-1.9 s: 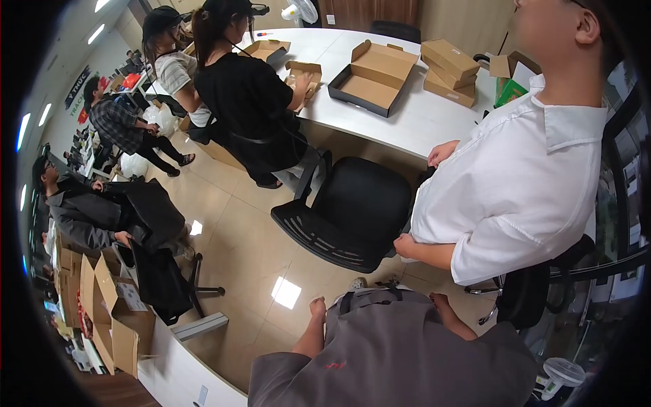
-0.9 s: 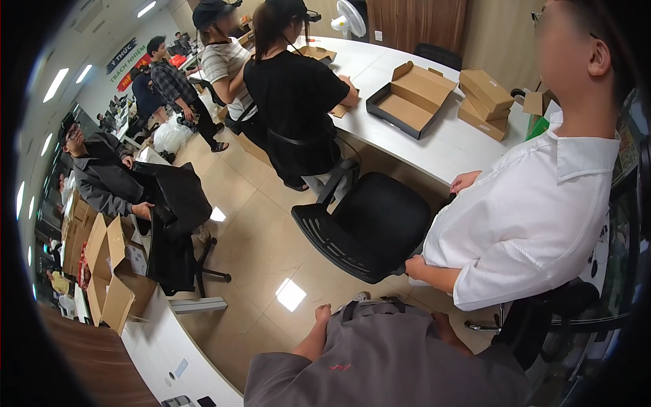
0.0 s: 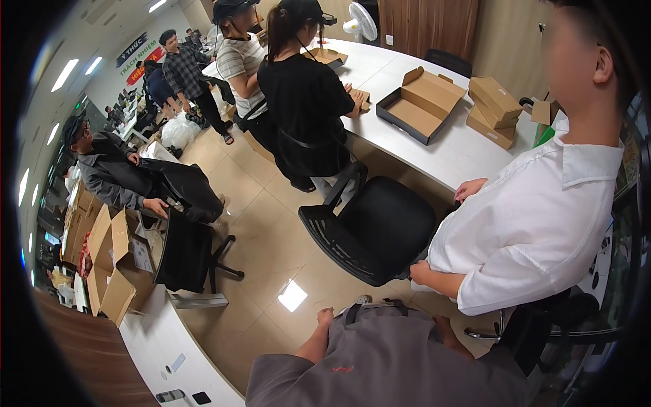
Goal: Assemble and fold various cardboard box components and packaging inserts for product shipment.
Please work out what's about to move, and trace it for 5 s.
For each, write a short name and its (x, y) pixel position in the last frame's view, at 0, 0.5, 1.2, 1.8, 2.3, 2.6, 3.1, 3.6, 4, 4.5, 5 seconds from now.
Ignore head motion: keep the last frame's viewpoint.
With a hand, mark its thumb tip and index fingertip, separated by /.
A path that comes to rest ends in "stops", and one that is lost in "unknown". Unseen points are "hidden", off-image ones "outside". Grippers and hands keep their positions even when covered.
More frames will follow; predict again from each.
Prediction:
left hand: (332, 308)/(331, 309) (331, 308)/(330, 310) (331, 305)/(330, 307) (328, 309)/(327, 311) (331, 313)/(331, 315) (333, 313)/(333, 314) (332, 313)/(332, 315) (331, 312)/(330, 314) (331, 307)/(329, 311) (327, 238)/(321, 238) (334, 245)/(326, 233)
right hand: (433, 315)/(430, 317) (432, 316)/(431, 318) (432, 317)/(433, 318) (429, 316)/(428, 317) (432, 312)/(431, 314) (434, 312)/(434, 315) (434, 312)/(433, 315) (432, 316)/(432, 317) (430, 317)/(429, 319) (418, 319)/(416, 323) (418, 326)/(419, 326)

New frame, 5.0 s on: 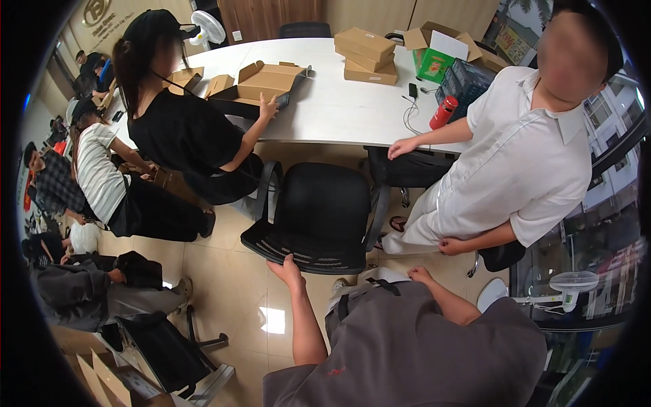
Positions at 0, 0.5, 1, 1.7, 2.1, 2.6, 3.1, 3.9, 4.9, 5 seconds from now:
left hand: (290, 256)/(275, 250) (282, 250)/(266, 243) (280, 247)/(265, 241) (279, 248)/(264, 242) (278, 247)/(265, 241) (277, 246)/(264, 240) (278, 246)/(264, 240) (279, 246)/(265, 241) (277, 319)/(280, 321) (282, 341)/(287, 343)
right hand: (407, 274)/(408, 274) (397, 271)/(399, 271) (395, 268)/(396, 268) (397, 263)/(399, 263) (399, 272)/(399, 272) (400, 275)/(401, 276) (398, 276)/(399, 276) (397, 273)/(399, 275) (368, 269)/(370, 270) (360, 269)/(364, 271)

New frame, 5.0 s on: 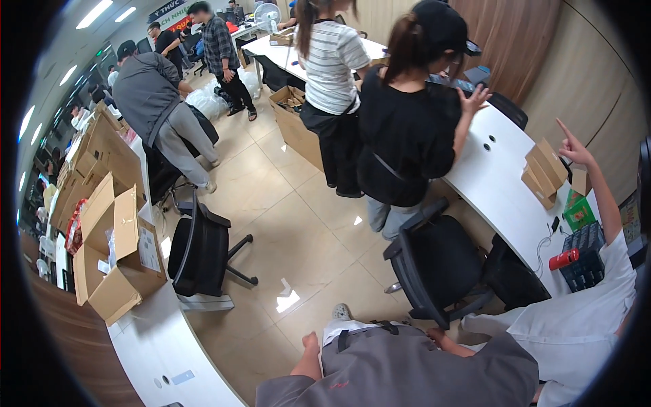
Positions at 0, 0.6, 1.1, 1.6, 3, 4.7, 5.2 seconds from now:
large open brown cardboard box: (282, 39) (282, 39) (282, 39) (282, 39) (289, 28) (289, 35) (289, 35)
left hand: (312, 331)/(313, 335) (288, 297)/(289, 299) (251, 242)/(253, 245) (232, 187)/(234, 190) (256, 40)/(257, 40) (264, 36)/(264, 35) (262, 39)/(268, 32)
right hand: (425, 329)/(424, 333) (388, 289)/(389, 294) (331, 215)/(337, 218) (284, 142)/(287, 146) (293, 48)/(295, 45) (271, 40)/(279, 42) (275, 40)/(278, 42)

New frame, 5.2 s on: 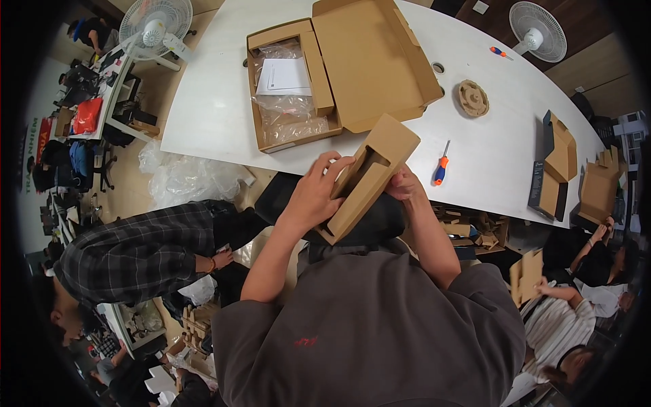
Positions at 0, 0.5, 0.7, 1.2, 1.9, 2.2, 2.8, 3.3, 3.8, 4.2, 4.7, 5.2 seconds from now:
long folded cardboard sleeve insert: (368, 176) (355, 170) (341, 169) (349, 169) (358, 153) (346, 152) (344, 155) (333, 175) (333, 186) (337, 192) (337, 182) (340, 179)
left hand: (337, 193)/(352, 158) (327, 190)/(327, 163) (313, 187)/(310, 163) (322, 183)/(321, 156) (334, 187)/(334, 161) (322, 182)/(316, 158) (327, 185)/(309, 158) (322, 187)/(295, 168) (314, 194)/(295, 167) (315, 194)/(299, 166) (310, 192)/(301, 164) (305, 191)/(304, 159)
right hand: (402, 177)/(376, 151) (378, 164)/(364, 144) (351, 157)/(370, 135) (353, 169)/(369, 134) (356, 160)/(374, 138) (362, 164)/(363, 142) (351, 183)/(381, 134) (359, 197)/(361, 153) (365, 208)/(364, 170) (370, 211)/(368, 173) (368, 201)/(371, 161) (368, 195)/(380, 158)

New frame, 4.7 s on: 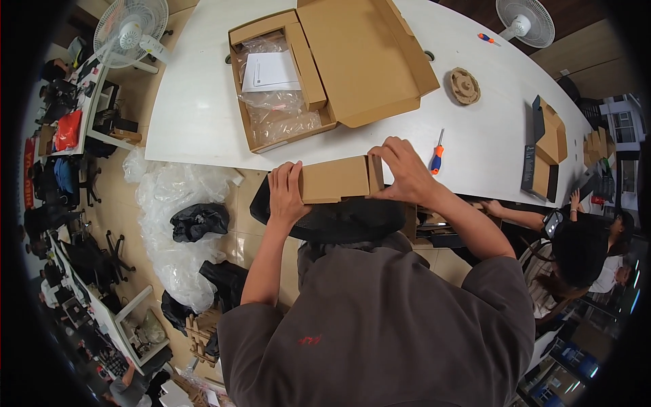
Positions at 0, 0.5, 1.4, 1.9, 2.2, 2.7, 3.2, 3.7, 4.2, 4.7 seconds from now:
long folded cardboard sleeve insert: (338, 179) (342, 175) (348, 147) (368, 136) (364, 147) (365, 153) (370, 150) (368, 157) (354, 162) (364, 148)
left hand: (311, 192)/(301, 164) (305, 191)/(304, 158) (304, 165)/(311, 139) (334, 157)/(337, 134) (338, 158)/(342, 154) (353, 154)/(350, 161) (361, 150)/(349, 159) (364, 150)/(347, 164) (332, 177)/(334, 170) (320, 137)/(329, 123)
right hand: (374, 197)/(377, 158) (373, 191)/(385, 154) (423, 126)/(430, 119) (401, 111)/(412, 92) (402, 110)/(410, 97) (381, 127)/(390, 90) (393, 121)/(394, 97) (385, 128)/(380, 107) (414, 128)/(417, 112) (397, 178)/(403, 146)

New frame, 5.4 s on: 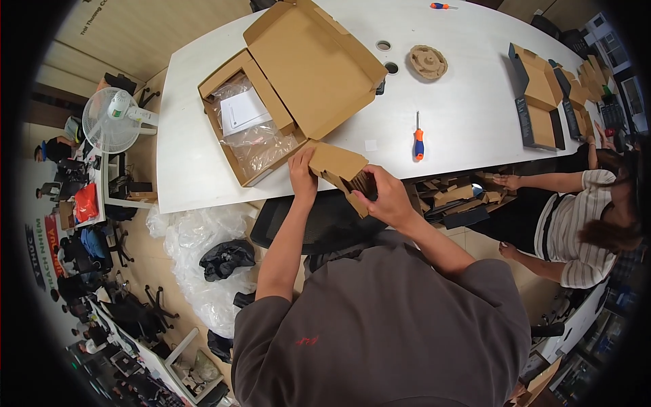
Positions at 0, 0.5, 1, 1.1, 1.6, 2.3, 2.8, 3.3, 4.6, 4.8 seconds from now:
long folded cardboard sleeve insert: (337, 169) (338, 169) (350, 162) (343, 161) (339, 174) (351, 177) (359, 180) (355, 178) (357, 167) (360, 167)
narrow slotted cardboard frame insert: (362, 184) (385, 179) (447, 149) (458, 137) (439, 133) stops
left hand: (311, 165)/(313, 149) (305, 173)/(310, 157) (307, 173)/(313, 162) (303, 175)/(307, 164) (296, 184)/(303, 168) (305, 167)/(313, 151) (316, 160)/(323, 147) (319, 160)/(325, 152) (316, 163)/(319, 151) (316, 164)/(319, 154)
right hand: (357, 193)/(367, 170) (382, 187)/(390, 172) (484, 165)/(483, 158) (491, 162)/(488, 158) (448, 161)/(452, 166) (386, 196)/(380, 183) (392, 192)/(386, 190) (384, 183)/(377, 182) (388, 159)/(383, 160) (390, 155)/(385, 158)

